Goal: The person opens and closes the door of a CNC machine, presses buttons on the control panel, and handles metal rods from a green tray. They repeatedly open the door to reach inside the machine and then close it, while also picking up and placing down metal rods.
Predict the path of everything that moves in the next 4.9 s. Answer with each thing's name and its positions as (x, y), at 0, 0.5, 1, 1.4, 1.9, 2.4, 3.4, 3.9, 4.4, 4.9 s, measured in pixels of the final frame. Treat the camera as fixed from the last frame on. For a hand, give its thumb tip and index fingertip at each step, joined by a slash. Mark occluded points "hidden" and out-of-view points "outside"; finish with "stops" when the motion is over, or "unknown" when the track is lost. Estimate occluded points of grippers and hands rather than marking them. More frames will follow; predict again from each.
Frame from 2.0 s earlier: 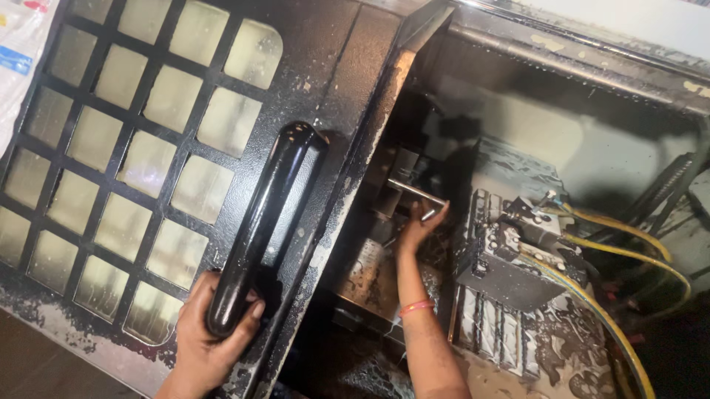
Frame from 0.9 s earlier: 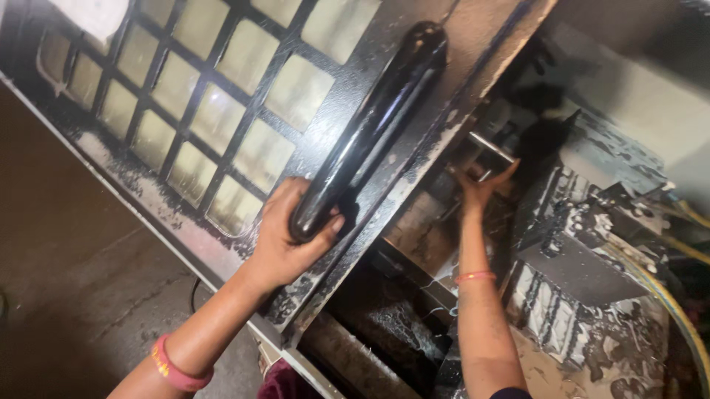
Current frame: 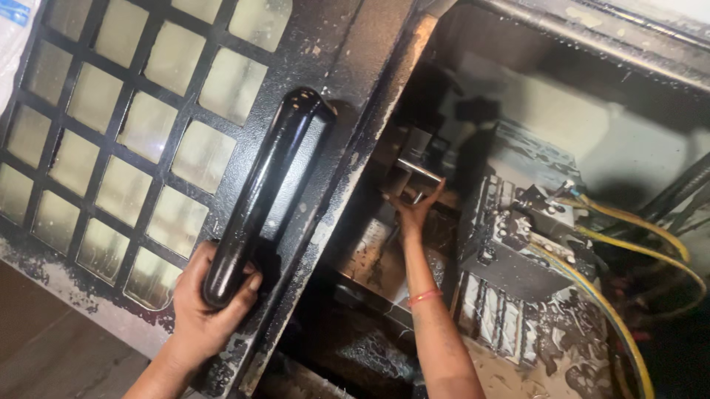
black sliding machine door with grid window: (117, 183) (108, 177) (119, 175) (180, 159) (195, 150) (78, 133) (154, 209) (166, 233) (170, 230) outside
steel rod: (420, 170) (417, 167) (408, 170) (416, 169) (408, 171) (407, 153) hidden hidden hidden hidden
shiny machined steel rod: (418, 197) (415, 194) (426, 188) (441, 180) (432, 187) (428, 194) hidden hidden hidden outside
left hand: (253, 284)/(244, 271) (247, 280)/(236, 269) (241, 281)/(229, 271) (242, 288)/(229, 279) (257, 287)/(244, 276) (189, 262)/(175, 252) (310, 343)/(263, 236) outside outside outside
right hand: (385, 195)/(445, 174) (382, 198)/(439, 178) (406, 184)/(426, 174) (423, 171)/(436, 173) (417, 172)/(429, 173) (410, 195)/(427, 180) unknown

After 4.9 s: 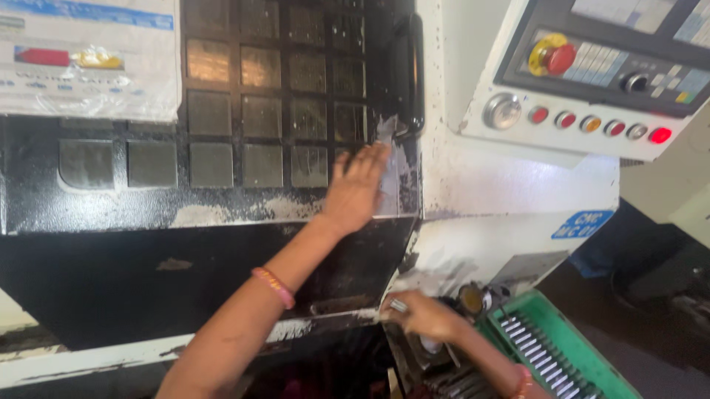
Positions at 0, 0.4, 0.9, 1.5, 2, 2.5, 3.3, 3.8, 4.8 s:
shiny machined steel rod: (399, 306) (428, 345) (459, 388) (436, 389) (422, 381) (392, 359) (383, 329) (397, 336) (409, 338)
left hand: (378, 194)/(383, 145) (314, 199)/(306, 159) (309, 201)/(297, 162) (288, 200)/(277, 177) (280, 200)/(270, 191) (305, 197)/(296, 165) (354, 276)/(380, 262) (360, 281)/(397, 262) (401, 347)/(416, 330)
right hand: (386, 316)/(385, 314) outside (467, 398)/(467, 388) (433, 395)/(427, 380) (424, 386)/(419, 373) (401, 358)/(385, 343) (394, 335)/(387, 316) (396, 329)/(390, 316) (404, 324)/(399, 310)

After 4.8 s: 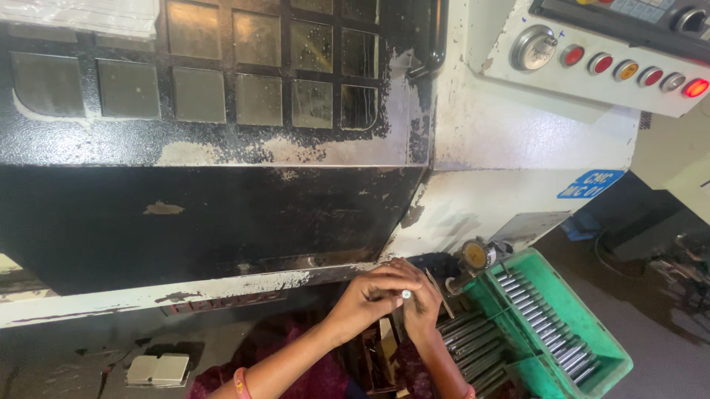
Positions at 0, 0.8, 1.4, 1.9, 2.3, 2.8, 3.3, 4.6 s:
shiny machined steel rod: (406, 295) (430, 284) (438, 275) stops
left hand: (399, 303)/(417, 286) (300, 138)/(278, 99) (283, 139)/(257, 97) (284, 139)/(259, 96) (283, 140)/(258, 95) (287, 137)/(260, 95) stops
right hand: (402, 281)/(398, 267) (421, 295)/(423, 280) (431, 286)/(438, 273) (431, 290)/(438, 276) (433, 287)/(441, 274) stops

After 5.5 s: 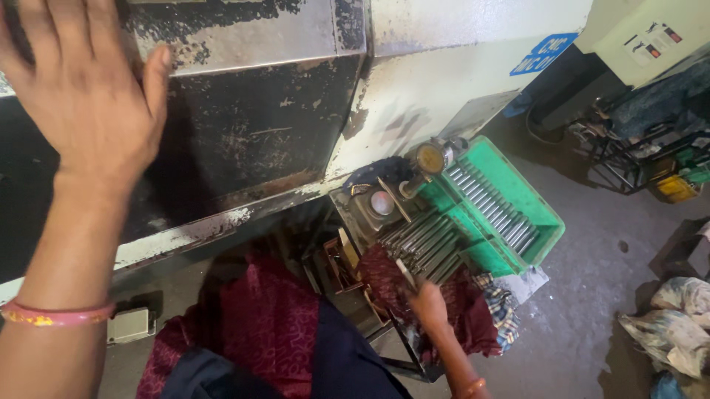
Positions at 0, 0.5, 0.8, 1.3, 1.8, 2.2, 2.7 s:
shiny machined steel rod: (406, 273) (407, 278) (400, 263) (303, 238) (284, 242) (291, 242) (382, 246)
small dark metal gauge: hidden hidden hidden (278, 242) (267, 238) (273, 238) (293, 254)
left hand: (150, 71)/(96, 10) (237, 165)/(213, 121) (294, 239)/(309, 237) (249, 225)/(293, 222) (244, 220)/(286, 218) (255, 217)/(294, 221) (279, 229)/(306, 244)
right hand: (403, 287)/(413, 281) (400, 292)/(405, 287) (389, 277)/(388, 277) (309, 253)/(301, 248) (293, 254)/(281, 254) (301, 253)/(290, 257) (383, 253)/(387, 247)

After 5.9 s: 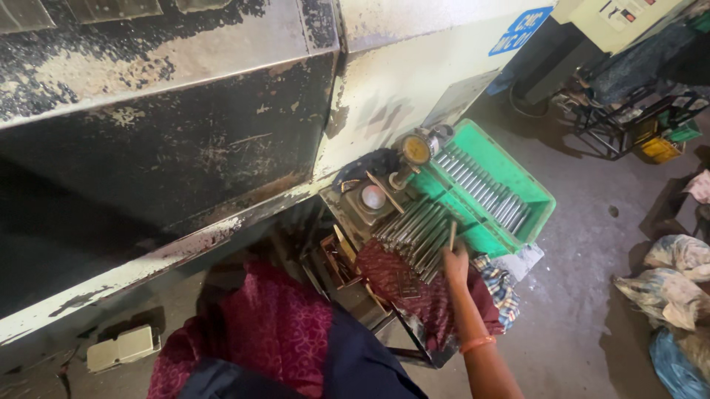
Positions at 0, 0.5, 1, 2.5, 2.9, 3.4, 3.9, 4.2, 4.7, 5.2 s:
steel rod: (453, 236) (431, 218) (447, 243) outside outside outside outside outside outside outside
right hand: (442, 241)/(446, 240) (422, 225)/(437, 219) (436, 248)/(437, 251) outside outside outside outside outside outside outside

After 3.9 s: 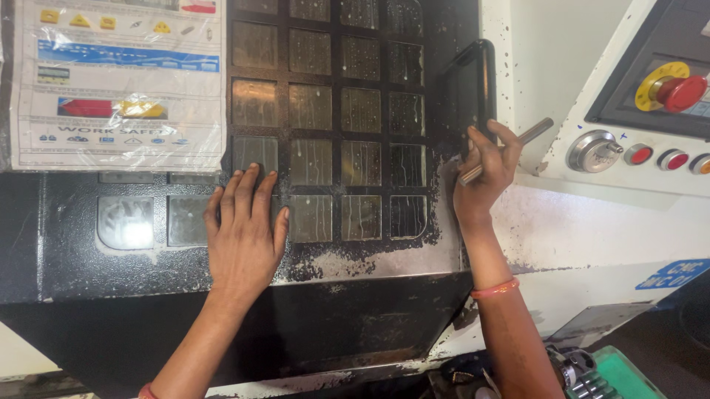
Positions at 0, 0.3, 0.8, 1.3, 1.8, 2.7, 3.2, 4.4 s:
black sliding machine door with grid window: (250, 188) (250, 188) (250, 188) (250, 188) (250, 188) (246, 184) (187, 184) (213, 189)
steel rod: (506, 151) (504, 152) (503, 154) (504, 169) (506, 172) outside outside (419, 282)
left hand: (285, 211)/(268, 174) (285, 211)/(268, 173) (284, 210)/(266, 174) (284, 213)/(264, 176) (349, 229)/(339, 186) (488, 171)/(467, 147) (437, 163)/(413, 138) (475, 195)/(436, 149)
right hand: (478, 144)/(471, 131) (475, 143)/(470, 130) (474, 145)/(469, 137) (484, 148)/(480, 140) (489, 154)/(491, 138) outside/(399, 389) outside (395, 286)/(397, 280)

